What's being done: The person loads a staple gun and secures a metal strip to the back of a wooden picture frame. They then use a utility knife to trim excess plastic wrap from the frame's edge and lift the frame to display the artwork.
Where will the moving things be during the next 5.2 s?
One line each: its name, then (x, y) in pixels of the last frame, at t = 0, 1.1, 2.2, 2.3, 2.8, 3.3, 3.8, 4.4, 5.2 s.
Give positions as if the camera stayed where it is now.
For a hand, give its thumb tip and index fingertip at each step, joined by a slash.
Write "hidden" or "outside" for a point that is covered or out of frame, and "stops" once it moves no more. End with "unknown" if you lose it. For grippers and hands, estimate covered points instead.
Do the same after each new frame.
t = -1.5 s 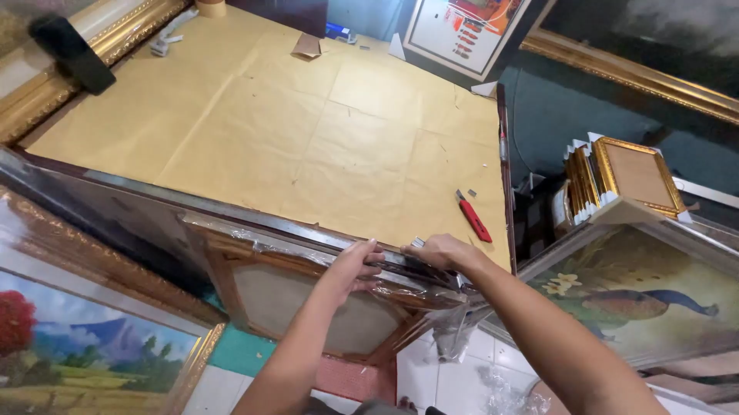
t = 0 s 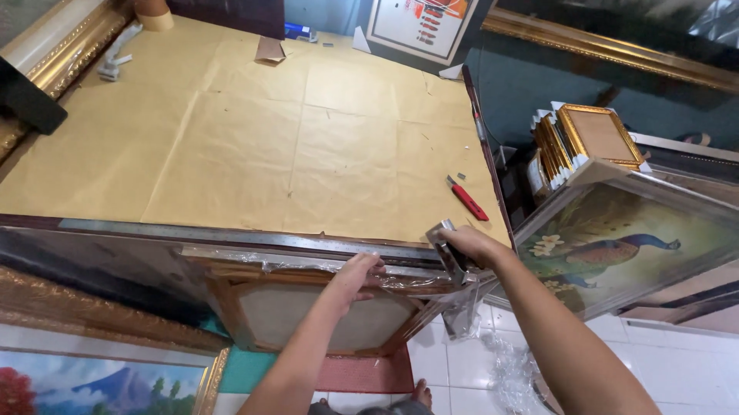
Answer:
silver staple gun with black handle: (448, 254) (495, 214) (536, 218) (540, 220) (534, 227) (505, 253) (503, 260) (521, 249) (519, 249)
left hand: (378, 254)/(384, 261) (490, 238)/(486, 223) (534, 239)/(526, 227) (538, 241)/(529, 230) (520, 248)/(515, 235) (506, 260)/(506, 246) (503, 270)/(503, 256) (516, 269)/(515, 259) (513, 268)/(518, 255)
right hand: (422, 242)/(442, 254) (547, 196)/(535, 193) (640, 169)/(618, 167) (648, 169)/(623, 167) (593, 197)/(603, 185) (527, 254)/(522, 252) (527, 264)/(526, 260) (601, 210)/(594, 212) (580, 210)/(565, 212)

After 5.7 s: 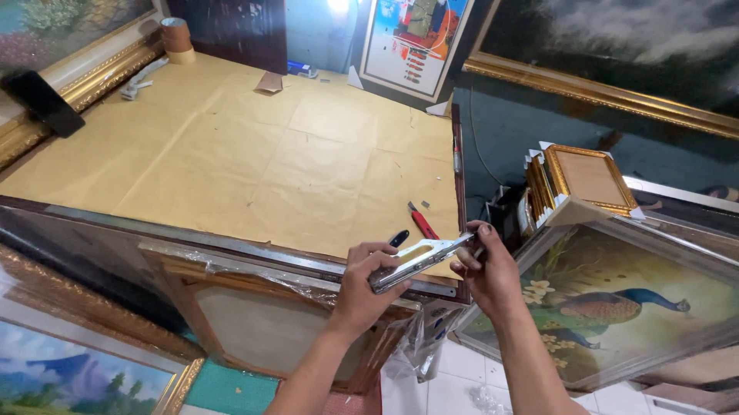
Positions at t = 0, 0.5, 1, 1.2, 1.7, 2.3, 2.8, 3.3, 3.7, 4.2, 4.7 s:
silver staple gun with black handle: (413, 263) (424, 257) (425, 251) (424, 251) (421, 242) (411, 238) (403, 245) (406, 246) (402, 245) (408, 248) (419, 241)
left hand: (411, 285)/(398, 270) (431, 289)/(416, 268) (425, 268)/(426, 261) (423, 268)/(421, 263) (430, 265)/(416, 260) (416, 262)/(406, 253) (398, 257)/(401, 269) (396, 258)/(405, 266) (389, 252)/(389, 258) (386, 253)/(391, 246) (391, 245)/(381, 235)
right hand: (482, 227)/(470, 225) (462, 237)/(444, 223) (464, 242)/(444, 222) (463, 243)/(443, 221) (475, 238)/(434, 233) (443, 238)/(419, 245) (408, 243)/(412, 252) (428, 225)/(430, 231) (437, 213)/(429, 208) (446, 212)/(439, 210) (475, 212)/(466, 210)

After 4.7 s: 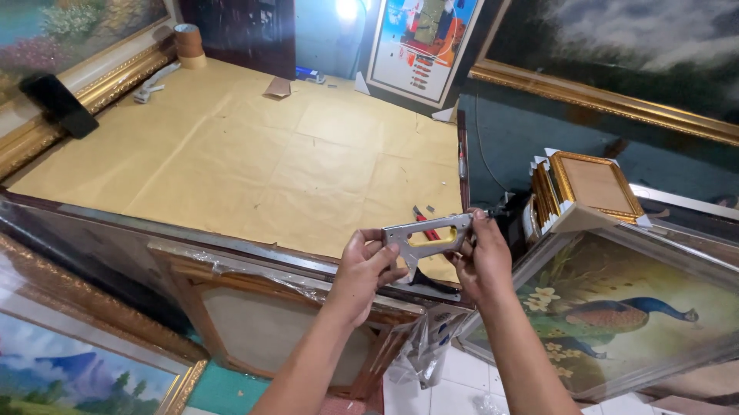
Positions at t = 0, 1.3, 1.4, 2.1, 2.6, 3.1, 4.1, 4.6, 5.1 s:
silver staple gun with black handle: (424, 243) (415, 240) (412, 239) (403, 244) (407, 250) (409, 257) (407, 249) (401, 244) (411, 251)
left hand: (396, 246)/(386, 236) (389, 241)/(388, 238) (385, 243)/(384, 237) (379, 255)/(368, 237) (384, 264)/(369, 244) (388, 272)/(371, 251) (385, 264)/(370, 246) (379, 259)/(363, 241) (393, 274)/(392, 253)
right hand: (479, 215)/(471, 213) (457, 228)/(464, 214) (450, 236)/(465, 213) (444, 257)/(462, 232) (445, 255)/(462, 230) (449, 266)/(464, 236) (457, 260)/(466, 229) (483, 247)/(464, 231) (456, 228)/(447, 227)

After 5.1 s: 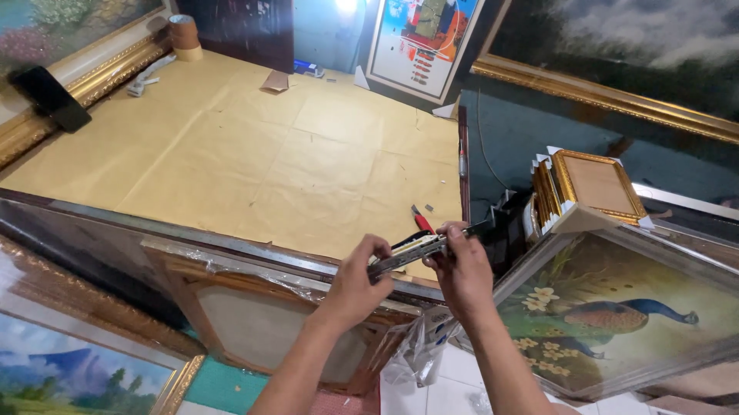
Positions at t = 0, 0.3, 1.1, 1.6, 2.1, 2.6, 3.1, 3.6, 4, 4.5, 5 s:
silver staple gun with black handle: (406, 255) (409, 259) (397, 247) (398, 245) (392, 261) (415, 230) (420, 224) (409, 235) (399, 237) (402, 240) (404, 247)
left hand: (388, 279)/(387, 258) (409, 276)/(405, 265) (409, 252)/(391, 260) (408, 251)/(385, 261) (393, 236)/(387, 259) (414, 214)/(417, 252) (418, 214)/(432, 256) (415, 251)/(414, 246) (410, 253)/(405, 245) (413, 250)/(403, 245) (408, 261)/(399, 251)
right hand: (454, 232)/(445, 231) (427, 236)/(422, 235) (411, 251)/(406, 271) (417, 248)/(411, 276) (395, 243)/(406, 240) (428, 209)/(425, 219) (434, 203)/(435, 220) (472, 172)/(471, 173) (412, 205)/(413, 207) (416, 224)/(402, 225) (409, 239)/(414, 241)

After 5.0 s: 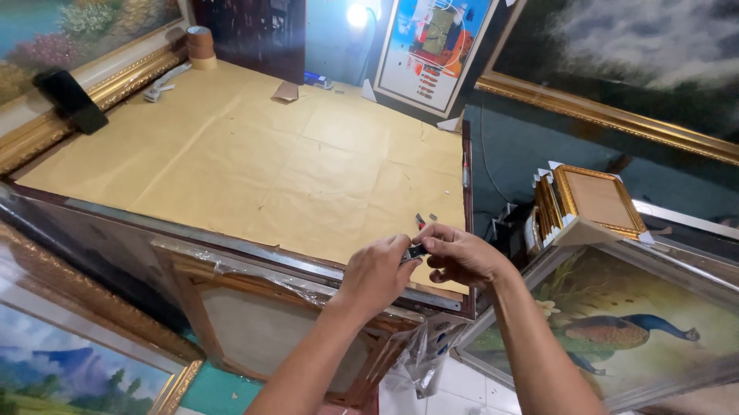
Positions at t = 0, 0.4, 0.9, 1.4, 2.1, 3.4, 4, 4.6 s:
silver staple gun with black handle: (413, 250) (413, 248) (409, 247) (395, 237) (392, 243) (407, 254) (403, 249) (410, 247)
left hand: (416, 265)/(408, 255) (411, 260)/(407, 245) (395, 272)/(396, 255) (387, 251)/(378, 242) (397, 256)/(394, 242) (410, 267)/(392, 257) (397, 261)/(388, 252) (395, 263)/(394, 252)
right hand: (418, 243)/(423, 245) (429, 226)/(418, 226) (446, 223)/(441, 233) (490, 196)/(493, 207) (415, 242)/(393, 236) (457, 212)/(433, 226) (486, 209)/(484, 215) (473, 216)/(462, 224)

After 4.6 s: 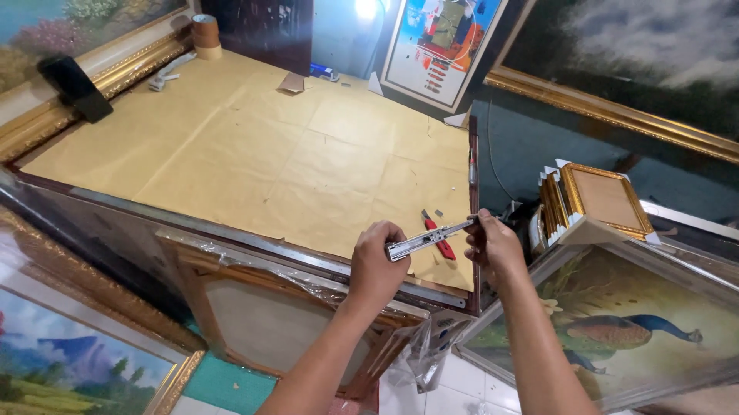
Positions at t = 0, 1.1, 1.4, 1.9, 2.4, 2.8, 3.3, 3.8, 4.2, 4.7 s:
silver staple gun with black handle: (418, 242) (418, 248) (414, 248) (410, 242) (408, 242) (407, 244) (407, 245) (396, 246) stops
left hand: (404, 257)/(403, 246) (408, 260)/(405, 250) (406, 261)/(403, 250) (401, 255)/(397, 246) (400, 254)/(393, 247) (400, 256)/(392, 249) (401, 256)/(392, 250) (395, 254)/(381, 249) stops
right hand: (482, 212)/(470, 220) (467, 224)/(471, 227) (467, 222)/(468, 224) (479, 214)/(464, 215) (477, 211)/(462, 210) (501, 206)/(499, 209) (463, 219)/(477, 202) (494, 208)/(482, 200) (481, 212)/(477, 212) (479, 208)/(474, 210)

